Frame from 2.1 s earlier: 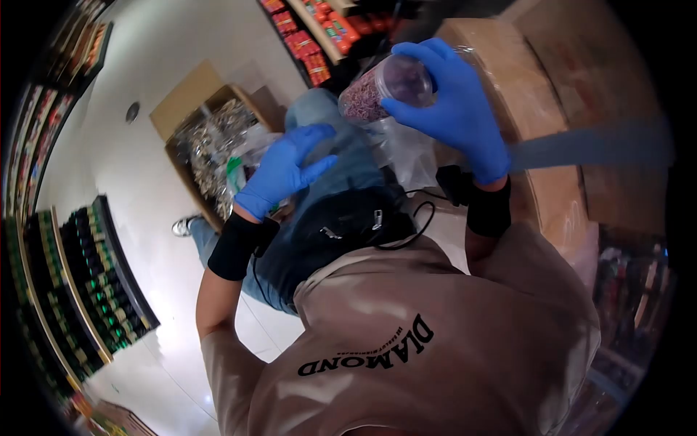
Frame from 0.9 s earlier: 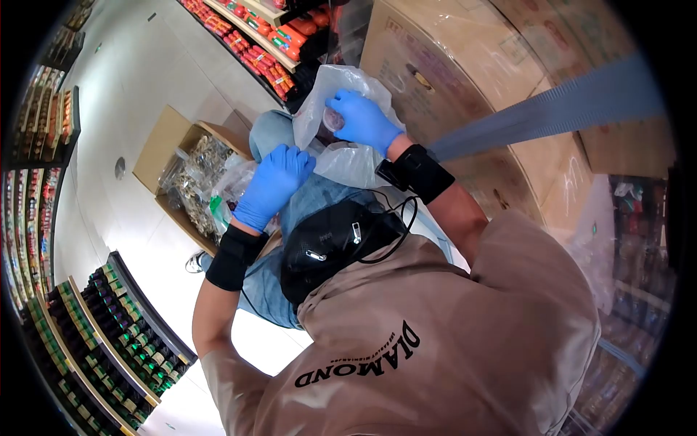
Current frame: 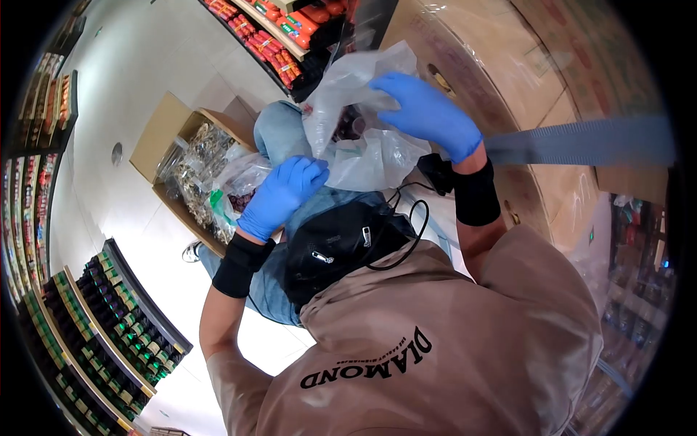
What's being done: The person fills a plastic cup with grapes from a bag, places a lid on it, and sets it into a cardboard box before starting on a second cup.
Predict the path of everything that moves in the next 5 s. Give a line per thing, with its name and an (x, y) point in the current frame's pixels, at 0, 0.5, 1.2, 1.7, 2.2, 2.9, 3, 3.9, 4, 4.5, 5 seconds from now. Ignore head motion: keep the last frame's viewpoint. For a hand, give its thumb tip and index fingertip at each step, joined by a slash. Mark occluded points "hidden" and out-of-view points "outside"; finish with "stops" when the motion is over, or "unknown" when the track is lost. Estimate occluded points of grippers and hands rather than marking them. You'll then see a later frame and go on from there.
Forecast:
large translucent white plastic bag: (362, 122) (362, 121) (377, 90) stops
clear plastic jar: hidden hidden hidden hidden (220, 209) (201, 240) (204, 243) (207, 272) (208, 259) (213, 249) (211, 245)
round clear plastic lid: hidden hidden hidden hidden hidden (188, 225) (192, 230) (181, 164) (188, 158) (195, 163) (197, 163)
left hand: (308, 186)/(328, 167) (309, 180)/(333, 161) (206, 204)/(190, 195) (258, 238)/(241, 215) (229, 212)/(215, 214) (219, 238)/(187, 229) (223, 244)/(189, 234) (227, 276)/(201, 259) (229, 262)/(200, 252) (230, 245)/(206, 242) (229, 243)/(207, 239)
right hand: (379, 114)/(369, 80) (376, 173)/(382, 175) (184, 140)/(188, 143) (214, 146)/(215, 136) (205, 160)/(212, 151) (198, 236)/(185, 208) (203, 244)/(186, 213) (189, 179)/(175, 149) (200, 171)/(181, 145) (209, 166)/(188, 154) (211, 164)/(187, 154)

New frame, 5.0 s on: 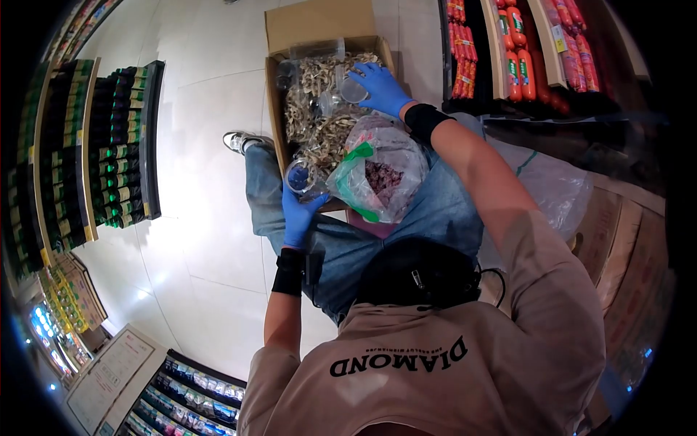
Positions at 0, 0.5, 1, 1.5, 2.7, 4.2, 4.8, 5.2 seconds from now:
clear plastic jar: (304, 178) (315, 197) (349, 196) stops
round clear plastic lid: (354, 88) (365, 106) stops
left hand: (326, 192)/(304, 167) (331, 208)/(306, 177) (352, 216)/(342, 176) (352, 214)/(337, 172) (359, 215)/(339, 173) stops
right hand: (361, 100)/(348, 69) (382, 79)/(383, 57) (383, 162)/(373, 158) (401, 161)/(394, 157) (385, 155)/(380, 152) (382, 153)/(383, 150) (374, 167)/(367, 162) (381, 157)/(370, 149)

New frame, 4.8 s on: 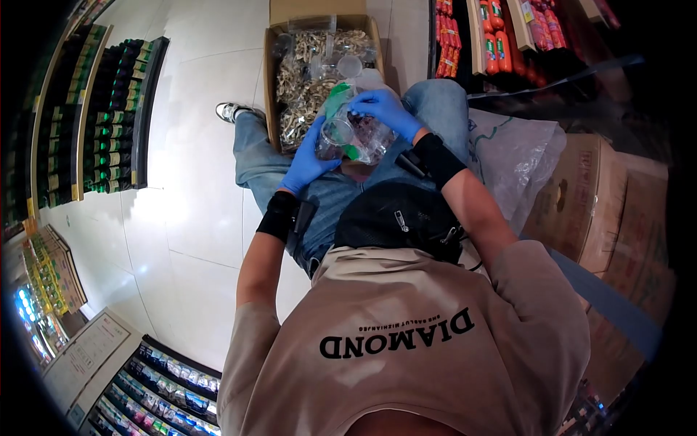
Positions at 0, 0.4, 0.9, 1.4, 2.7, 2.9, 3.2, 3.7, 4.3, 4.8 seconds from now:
right hand: (354, 108)/(348, 105) (362, 108)/(352, 102) (356, 108)/(355, 104) (347, 118)/(340, 114) (368, 104)/(362, 102) (356, 105)/(356, 106) (348, 126)/(344, 122) (368, 110)/(363, 107) (367, 114)/(366, 114) (359, 110)/(360, 112)

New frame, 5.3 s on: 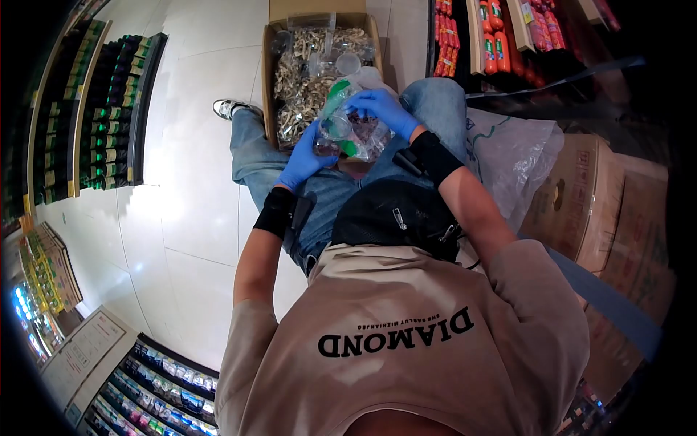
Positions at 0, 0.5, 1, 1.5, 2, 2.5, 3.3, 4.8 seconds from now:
right hand: (351, 105)/(347, 107) (365, 113)/(357, 112) (363, 116)/(362, 114) (350, 112)/(347, 113) (346, 111)/(340, 108) (370, 116)/(366, 114) (375, 122)/(372, 119) (357, 108)/(350, 86)

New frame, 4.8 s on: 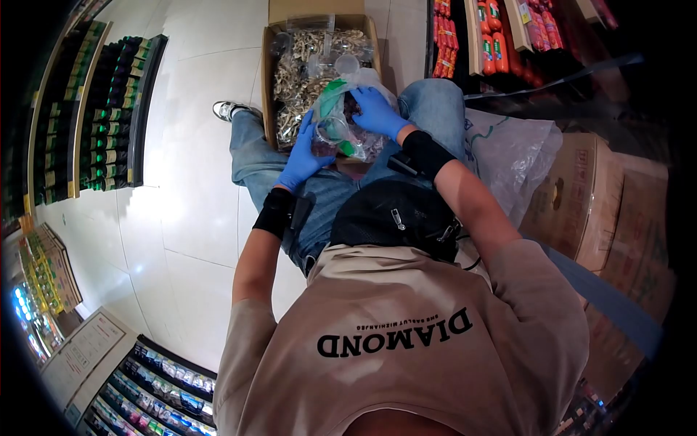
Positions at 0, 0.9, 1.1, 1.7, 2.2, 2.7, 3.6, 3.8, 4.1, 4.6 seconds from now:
right hand: (356, 109)/(348, 88) (353, 105)/(346, 89) (353, 105)/(346, 90) (351, 99)/(345, 94) (351, 97)/(346, 93) (347, 93)/(344, 91) (347, 93)/(344, 91) (348, 99)/(350, 96) (350, 114)/(350, 113) (347, 118)/(339, 115)

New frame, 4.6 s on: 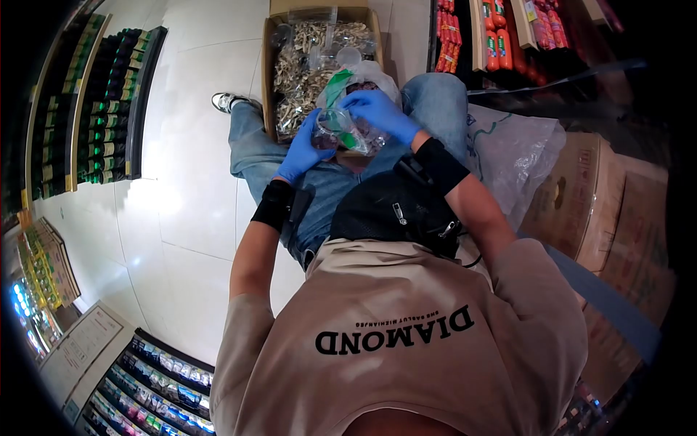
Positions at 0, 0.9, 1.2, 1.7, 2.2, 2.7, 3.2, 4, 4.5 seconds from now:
clear plastic jar: (326, 131) (326, 132) (326, 132) (322, 129) (321, 128) (297, 129) (338, 121) (327, 129) (325, 128)
left hand: (334, 149)/(319, 106) (334, 145)/(329, 111) (335, 145)/(328, 110) (333, 145)/(321, 108) (331, 141)/(313, 106) (319, 135)/(292, 110) (346, 141)/(332, 103) (336, 149)/(324, 111) (335, 149)/(321, 111)
right hand: (349, 110)/(341, 107) (363, 99)/(354, 81) (362, 90)/(355, 84) (337, 107)/(333, 101) (358, 91)/(358, 91) (358, 99)/(354, 93) (353, 107)/(345, 92) (356, 98)/(352, 88) (355, 92)/(357, 85)

